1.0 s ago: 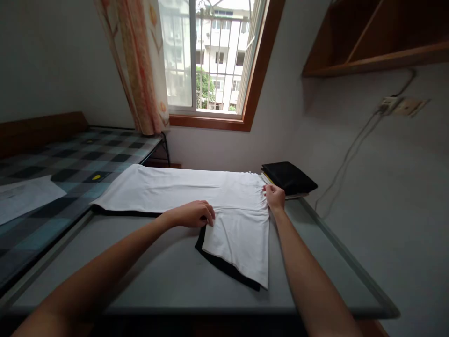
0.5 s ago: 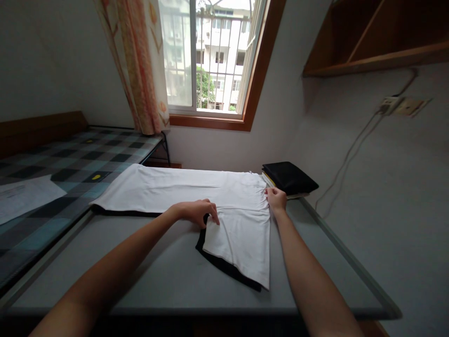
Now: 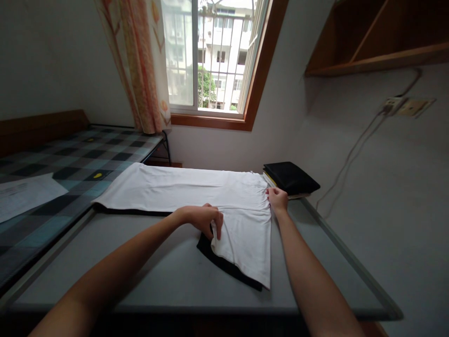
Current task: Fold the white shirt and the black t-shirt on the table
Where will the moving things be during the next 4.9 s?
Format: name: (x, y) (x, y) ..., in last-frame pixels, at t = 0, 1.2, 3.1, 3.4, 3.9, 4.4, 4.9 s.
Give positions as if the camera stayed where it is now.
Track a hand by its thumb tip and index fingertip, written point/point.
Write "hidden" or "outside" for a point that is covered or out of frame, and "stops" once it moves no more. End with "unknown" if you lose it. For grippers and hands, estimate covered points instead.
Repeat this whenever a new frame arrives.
white shirt: (201, 191) (191, 187) stops
left hand: (212, 240)/(220, 241) (213, 200)/(210, 183) (208, 195)/(211, 184) (208, 195)/(208, 183) (207, 194)/(205, 179) (212, 197)/(211, 189) (211, 200)/(208, 186)
right hand: (270, 189)/(266, 192) (252, 195)/(252, 194) (236, 182)/(236, 179) (239, 180)/(238, 174) (256, 194)/(257, 196) stops

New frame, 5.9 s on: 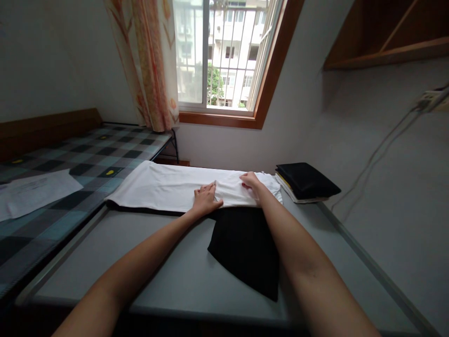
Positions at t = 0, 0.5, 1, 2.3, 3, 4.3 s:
left hand: (221, 200)/(218, 187) (221, 199)/(217, 185) (221, 198)/(216, 184) (229, 208)/(230, 207) (228, 206)/(230, 206) (227, 203)/(226, 204)
right hand: (239, 179)/(239, 181) (239, 180)/(238, 175) (236, 203)/(232, 203) (263, 201)/(263, 198) (273, 200)/(271, 199) (275, 204)/(275, 204)

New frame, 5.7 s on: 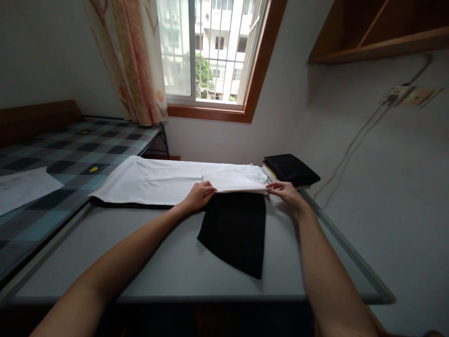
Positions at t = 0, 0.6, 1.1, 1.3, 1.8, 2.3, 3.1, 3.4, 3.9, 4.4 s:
right hand: (266, 190)/(266, 189) (256, 192)/(255, 189) (228, 197)/(226, 197) (228, 196)/(227, 198) (235, 198)/(233, 198) (231, 196)/(227, 195) (230, 193)/(227, 193) (230, 194)/(229, 195) (237, 194)/(234, 194) (254, 191)/(250, 189)

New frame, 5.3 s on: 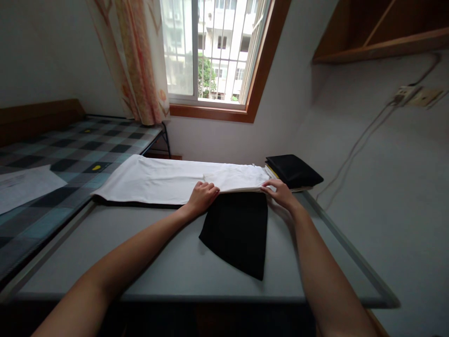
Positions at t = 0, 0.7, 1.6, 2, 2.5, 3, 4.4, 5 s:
left hand: (219, 192)/(217, 194) (221, 198)/(217, 199) (220, 198)/(219, 199) (214, 188)/(213, 182) (216, 192)/(214, 182) (217, 194)/(213, 181) (219, 192)/(215, 178) (226, 206)/(231, 199)
right hand: (261, 187)/(262, 189) (258, 198)/(267, 202) (262, 195)/(267, 195) (258, 191)/(257, 187) (253, 191)/(251, 187) (253, 190)/(251, 185) (240, 197)/(240, 201) (231, 185)/(229, 186)

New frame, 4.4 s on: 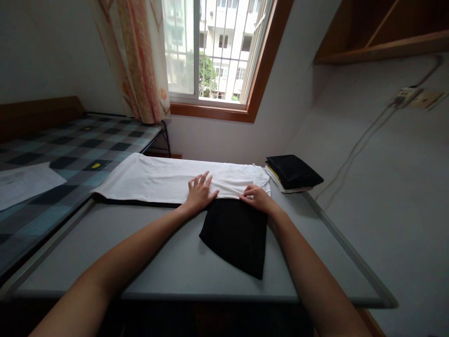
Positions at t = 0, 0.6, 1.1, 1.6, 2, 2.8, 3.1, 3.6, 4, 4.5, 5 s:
left hand: (219, 192)/(215, 178) (226, 205)/(231, 199) (226, 206)/(231, 199) (227, 206)/(231, 198) (226, 207)/(231, 198) (223, 200)/(223, 188) (222, 200)/(223, 189) (222, 200)/(224, 189) (222, 200)/(224, 188) (201, 198)/(204, 195) (150, 197)/(155, 198)
right hand: (240, 197)/(240, 200) (231, 185)/(229, 185) (224, 173)/(222, 172) (223, 171)/(222, 171) (228, 180)/(227, 173) (240, 190)/(244, 182) (240, 191)/(243, 183) (234, 194)/(233, 184) (228, 199)/(228, 187) (229, 199)/(227, 194) (240, 197)/(236, 197)

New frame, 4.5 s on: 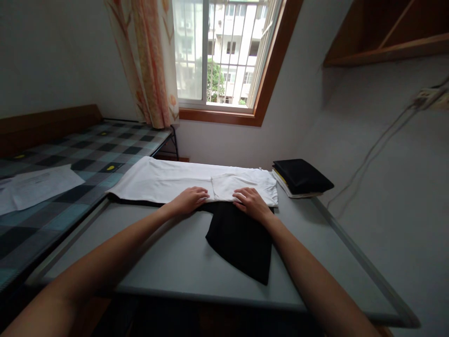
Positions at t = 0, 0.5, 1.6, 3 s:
white shirt: (199, 182) (198, 181) (195, 178) (186, 193)
left hand: (207, 201)/(210, 198) (158, 198)/(163, 200) (98, 183)/(108, 179) (54, 198)/(69, 196)
right hand: (235, 203)/(232, 197) (246, 201)/(242, 201) (282, 194)/(275, 192) (281, 235)/(276, 241)

